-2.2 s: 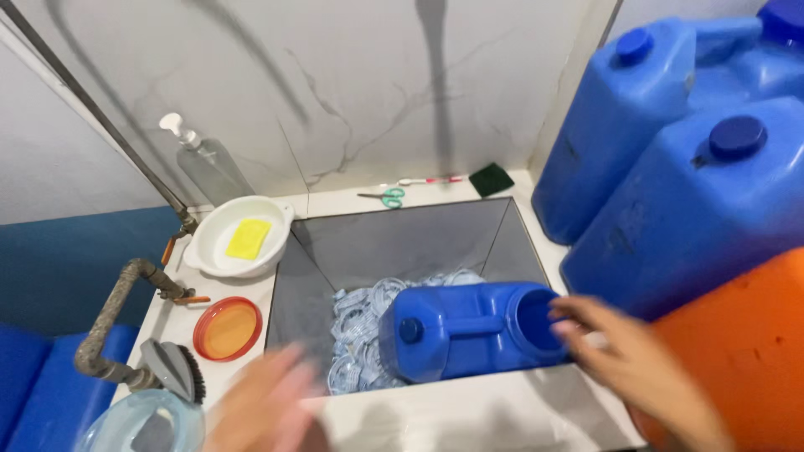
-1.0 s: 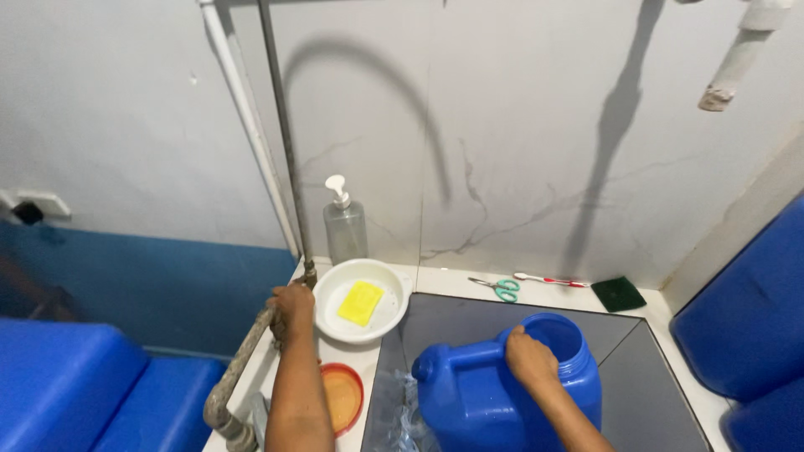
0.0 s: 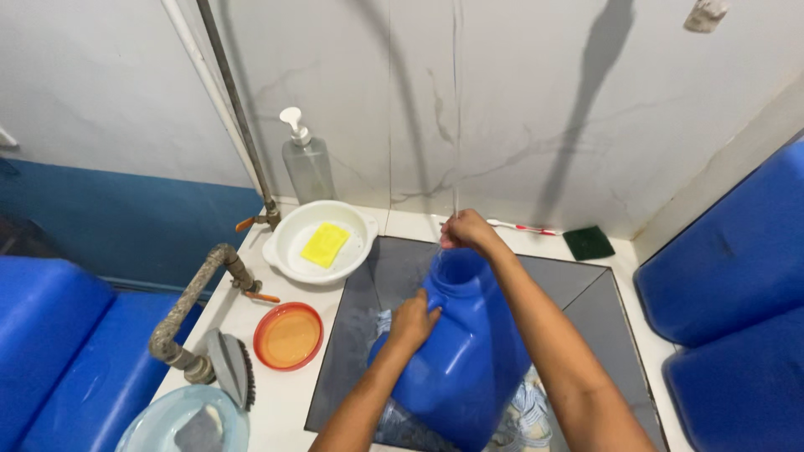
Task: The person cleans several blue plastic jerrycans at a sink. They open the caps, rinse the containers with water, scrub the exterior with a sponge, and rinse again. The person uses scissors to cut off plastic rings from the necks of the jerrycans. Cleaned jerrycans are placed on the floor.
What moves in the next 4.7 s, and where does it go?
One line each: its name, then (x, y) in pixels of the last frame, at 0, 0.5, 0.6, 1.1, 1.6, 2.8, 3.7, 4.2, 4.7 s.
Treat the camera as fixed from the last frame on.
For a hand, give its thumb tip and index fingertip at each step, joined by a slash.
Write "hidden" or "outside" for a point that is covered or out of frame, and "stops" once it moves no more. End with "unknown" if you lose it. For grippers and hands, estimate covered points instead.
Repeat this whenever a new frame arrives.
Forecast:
blue jerrycan with dark blue spout cap: (459, 352) (462, 339) (465, 332) (479, 324) (461, 341) (455, 340) (394, 315) (366, 296) (387, 283)
left hand: (438, 308)/(422, 299) (433, 289)/(418, 280) (445, 281)/(429, 268) (483, 290)/(481, 266) (433, 296)/(417, 310) (428, 287)/(425, 298) (275, 408)/(310, 392) (239, 400)/(270, 378) (281, 401)/(310, 382)
right hand: (451, 225)/(446, 231) (451, 231)/(447, 240) (450, 232)/(447, 240) (449, 224)/(443, 233) (448, 225)/(443, 234) (441, 296)/(423, 266) (435, 147)/(446, 132) (430, 137)/(446, 125) (413, 134)/(436, 125)

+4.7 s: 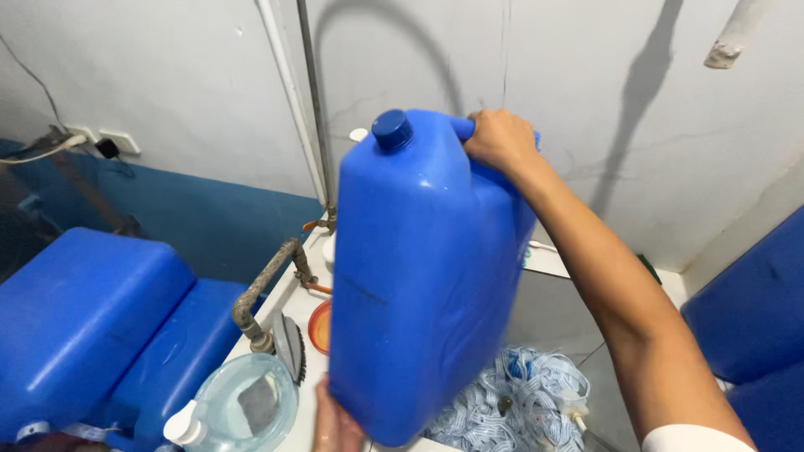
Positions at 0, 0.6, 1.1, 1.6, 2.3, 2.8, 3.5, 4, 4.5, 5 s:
blue jerrycan with dark blue spout cap: (425, 270) (562, 304) (613, 320) (599, 325) (587, 318) (592, 321) (601, 303) (580, 265) (559, 322) (543, 379)
round red lid: (322, 326) (322, 326) (322, 326) (322, 326) (322, 326) (322, 326) (322, 326) (322, 326) (333, 330) (416, 297)
orange valve lever: (320, 289) (320, 289) (318, 290) (301, 279) (298, 278) (304, 281) (317, 289) stops
left hand: (320, 381)/(346, 370) (413, 237)/(425, 224) (321, 275)/(318, 269) (298, 266)/(298, 260) (309, 266)/(295, 264) (320, 273)/(296, 261) (342, 275)/(315, 268) (412, 274)/(415, 264) (360, 342)/(353, 338) (425, 307)/(416, 292)
right hand: (454, 155)/(474, 150) (531, 312)/(524, 301) (535, 341)/(529, 325) (531, 348)/(526, 331) (524, 349)/(521, 329) (526, 350)/(524, 328) (532, 343)/(532, 319) (547, 333)/(546, 311) (639, 342)/(647, 321) (583, 357)/(586, 329)

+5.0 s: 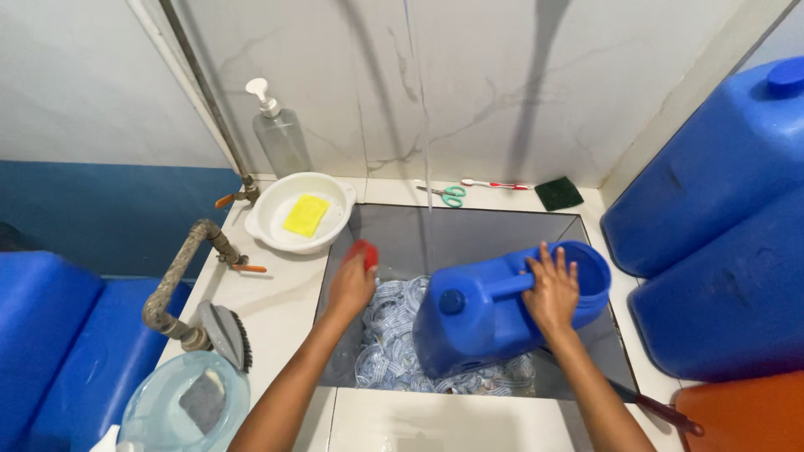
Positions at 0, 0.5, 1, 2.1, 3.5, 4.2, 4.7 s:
blue jerrycan with dark blue spout cap: (496, 311) (513, 342) (513, 342) (516, 341) (487, 306) (486, 303) (475, 309)
round red lid: (362, 257) (415, 234) (423, 233) (421, 188) (542, 247) (552, 241) (525, 238)
left hand: (373, 267)/(361, 253) (405, 215)/(412, 220) (415, 208)/(424, 210) (541, 347)/(542, 324) (477, 265)/(472, 261) (489, 265)/(485, 260) (479, 275)/(467, 257)
right hand: (529, 283)/(529, 256) (455, 212)/(450, 219) (420, 187)/(416, 197) (433, 224)/(417, 216) (529, 239)/(532, 212) (515, 249)/(529, 216) (486, 228)/(501, 208)

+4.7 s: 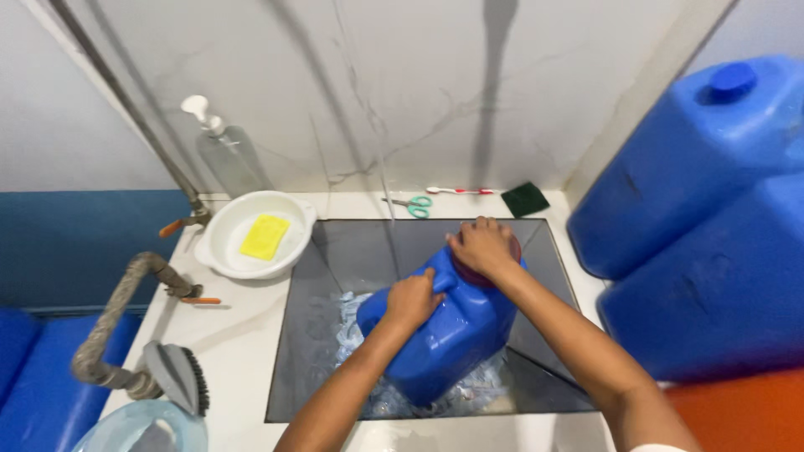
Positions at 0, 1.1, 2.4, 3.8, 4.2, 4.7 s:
blue jerrycan with dark blue spout cap: (442, 329) (416, 303) (430, 331) outside outside outside
round red lid: (486, 254) (442, 241) (442, 241) outside outside outside
left hand: (442, 296)/(429, 277) (397, 260)/(385, 238) (392, 307)/(382, 293) unknown
right hand: (448, 244)/(462, 222) (383, 210)/(381, 219) (420, 284)/(421, 276) outside outside outside

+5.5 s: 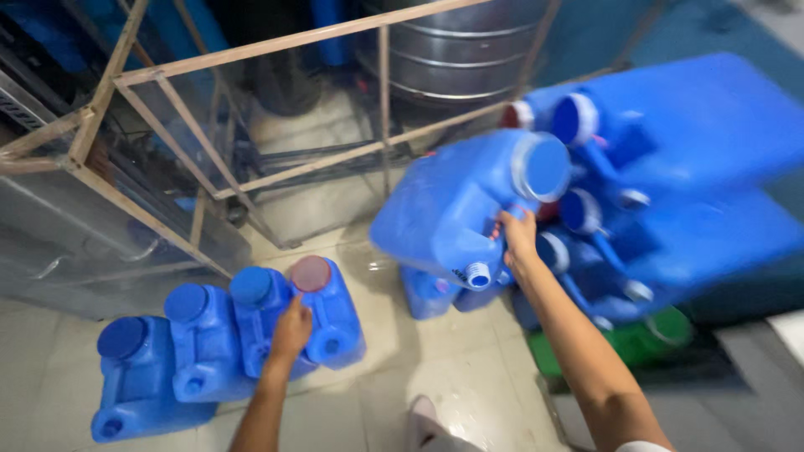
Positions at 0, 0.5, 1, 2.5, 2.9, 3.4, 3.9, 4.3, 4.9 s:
blue jerrycan with red band on handle: (459, 207) outside hidden outside outside outside stops
small blue cap: (479, 275) outside hidden outside outside outside outside outside outside
large blue lid with white seal: (543, 167) outside hidden outside stops
small white plastic seal ring: (479, 276) outside hidden outside outside outside outside outside outside
left hand: (310, 303)/(302, 288) (519, 303)/(531, 287) outside outside outside outside outside outside outside
right hand: (497, 219)/(508, 210) outside unknown

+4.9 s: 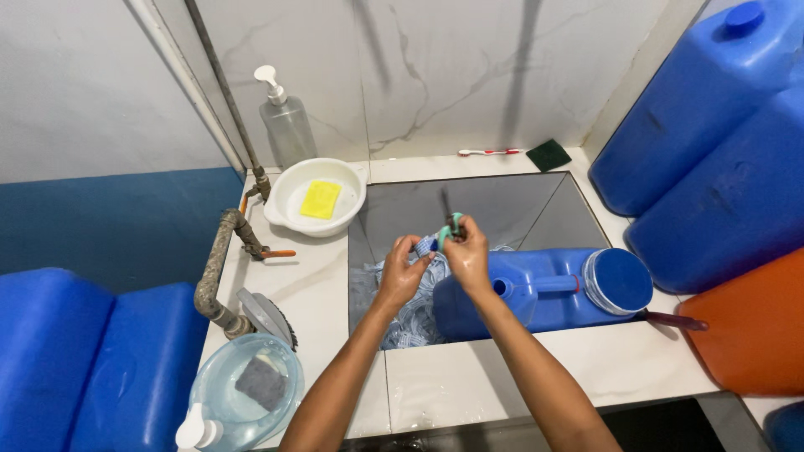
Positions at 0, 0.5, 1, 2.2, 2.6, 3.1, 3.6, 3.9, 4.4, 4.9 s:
blue jerrycan with red band on handle: (534, 293) (534, 293) (534, 293) (445, 306) (438, 303) (448, 302) (454, 307) stops
green-handled scissors: (450, 222) (457, 213) (631, 228) (514, 210) (474, 247) (546, 266) (448, 235) (501, 209) (566, 194) (467, 227)
small blue cap: (428, 246) (395, 240) (306, 288) (313, 292) stops
large blue lid with white seal: (619, 280) (619, 280) (619, 280) (482, 292) (478, 294) (488, 291) (475, 303) (455, 259) (473, 234) (420, 214)
small white plastic seal ring: (427, 245) (446, 229) hidden hidden hidden hidden hidden hidden hidden hidden
left hand: (433, 253)/(426, 243) (402, 247)/(394, 244) (305, 285)/(294, 286) (505, 294)/(484, 262) (475, 303)/(445, 318) (510, 293)/(476, 257) (458, 294)/(422, 301) (442, 254)/(416, 248) (473, 236)/(451, 217) (419, 215)/(406, 199)
right hand: (441, 233)/(446, 227) (458, 218)/(465, 211) (614, 231)/(628, 238) (509, 209)/(485, 213) (462, 251)/(452, 260) (526, 264)/(506, 252) (429, 229)/(419, 242) (482, 202)/(467, 212) (520, 201)/(508, 211) (463, 219)/(459, 252)

